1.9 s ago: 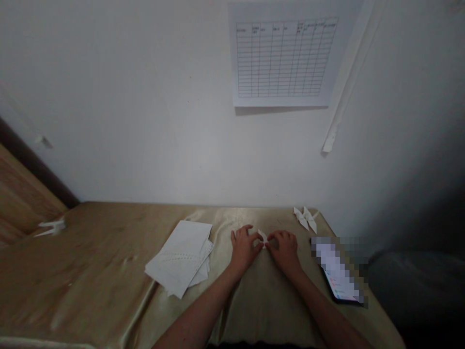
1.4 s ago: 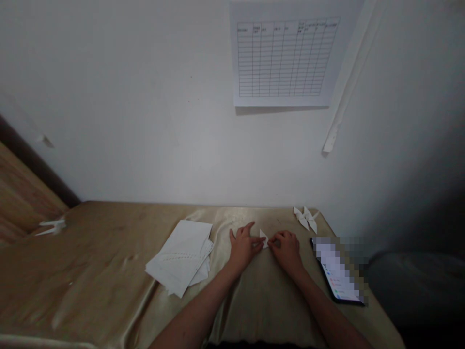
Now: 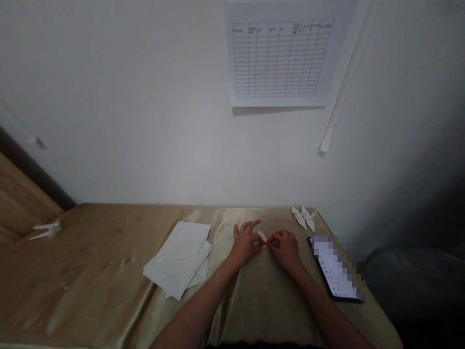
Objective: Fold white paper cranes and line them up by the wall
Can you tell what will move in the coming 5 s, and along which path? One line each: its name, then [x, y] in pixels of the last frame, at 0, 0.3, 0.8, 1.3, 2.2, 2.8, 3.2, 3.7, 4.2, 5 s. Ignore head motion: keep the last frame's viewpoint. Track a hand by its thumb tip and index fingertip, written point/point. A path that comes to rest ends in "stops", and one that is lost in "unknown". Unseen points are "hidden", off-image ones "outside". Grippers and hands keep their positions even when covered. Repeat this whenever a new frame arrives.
left hand: [261, 247]/[264, 243] [261, 249]/[263, 244] [263, 242]/[262, 232] [265, 249]/[263, 231] [260, 245]/[260, 229] [260, 246]/[261, 234] [260, 246]/[261, 238] [261, 247]/[260, 242] [258, 248]/[261, 243] [259, 248]/[263, 246]

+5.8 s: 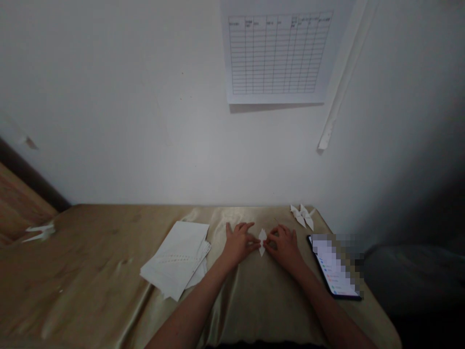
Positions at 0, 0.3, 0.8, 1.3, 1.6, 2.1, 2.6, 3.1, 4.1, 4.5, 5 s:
white paper crane: [262, 241] [262, 241] [262, 242] [262, 242] [262, 242] [262, 242] [268, 234] [269, 236] [262, 243] stops
left hand: [260, 246]/[259, 244] [261, 248]/[262, 242] [261, 246]/[260, 243] [259, 244]/[257, 243] [259, 245]/[257, 230] [258, 245]/[258, 233] [253, 239]/[253, 226] [254, 240]/[255, 230] [259, 245]/[259, 235] stops
right hand: [265, 244]/[266, 243] [266, 244]/[264, 242] [266, 243]/[266, 242] [267, 243]/[272, 241] [267, 244]/[267, 237] [266, 242]/[265, 240] [277, 236]/[274, 235] [268, 240]/[270, 239] [267, 242]/[265, 236] stops

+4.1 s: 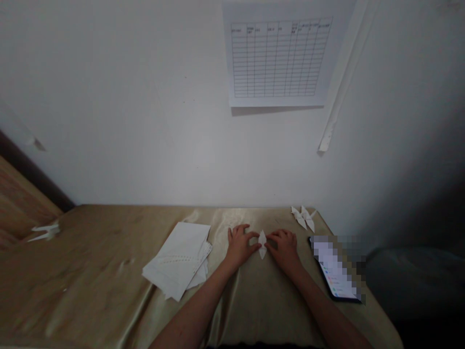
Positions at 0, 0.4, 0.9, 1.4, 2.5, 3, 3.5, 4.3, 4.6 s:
left hand: [259, 246]/[259, 236] [259, 246]/[259, 236] [259, 246]/[259, 236] [259, 246]/[259, 244] [259, 250]/[262, 247] [259, 250]/[262, 247] [259, 249]/[258, 248] stops
right hand: [267, 243]/[266, 238] [268, 244]/[266, 237] [268, 244]/[265, 237] [269, 244]/[265, 245] [269, 248]/[263, 249] [268, 249]/[261, 247] [266, 247]/[266, 248] stops

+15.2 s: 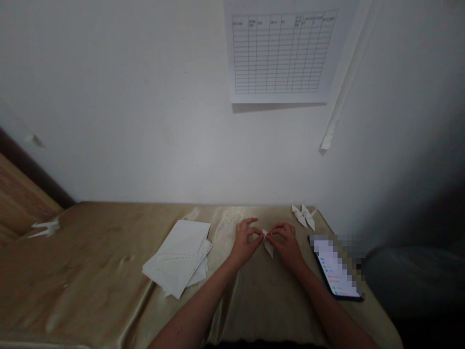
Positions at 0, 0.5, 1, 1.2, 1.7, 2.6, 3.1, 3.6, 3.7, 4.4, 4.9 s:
white paper crane: [268, 244] [268, 248] [269, 245] [269, 247] [270, 245] [266, 231] [264, 243] stops
left hand: [263, 237]/[263, 236] [263, 238]/[263, 237] [258, 234]/[264, 233] [264, 238]/[264, 236] [265, 237]/[263, 238] [252, 226]/[255, 223] [258, 240]/[256, 239] [257, 239]/[256, 241] [257, 239]/[256, 241] [255, 235]/[255, 236] [255, 235]/[254, 236]

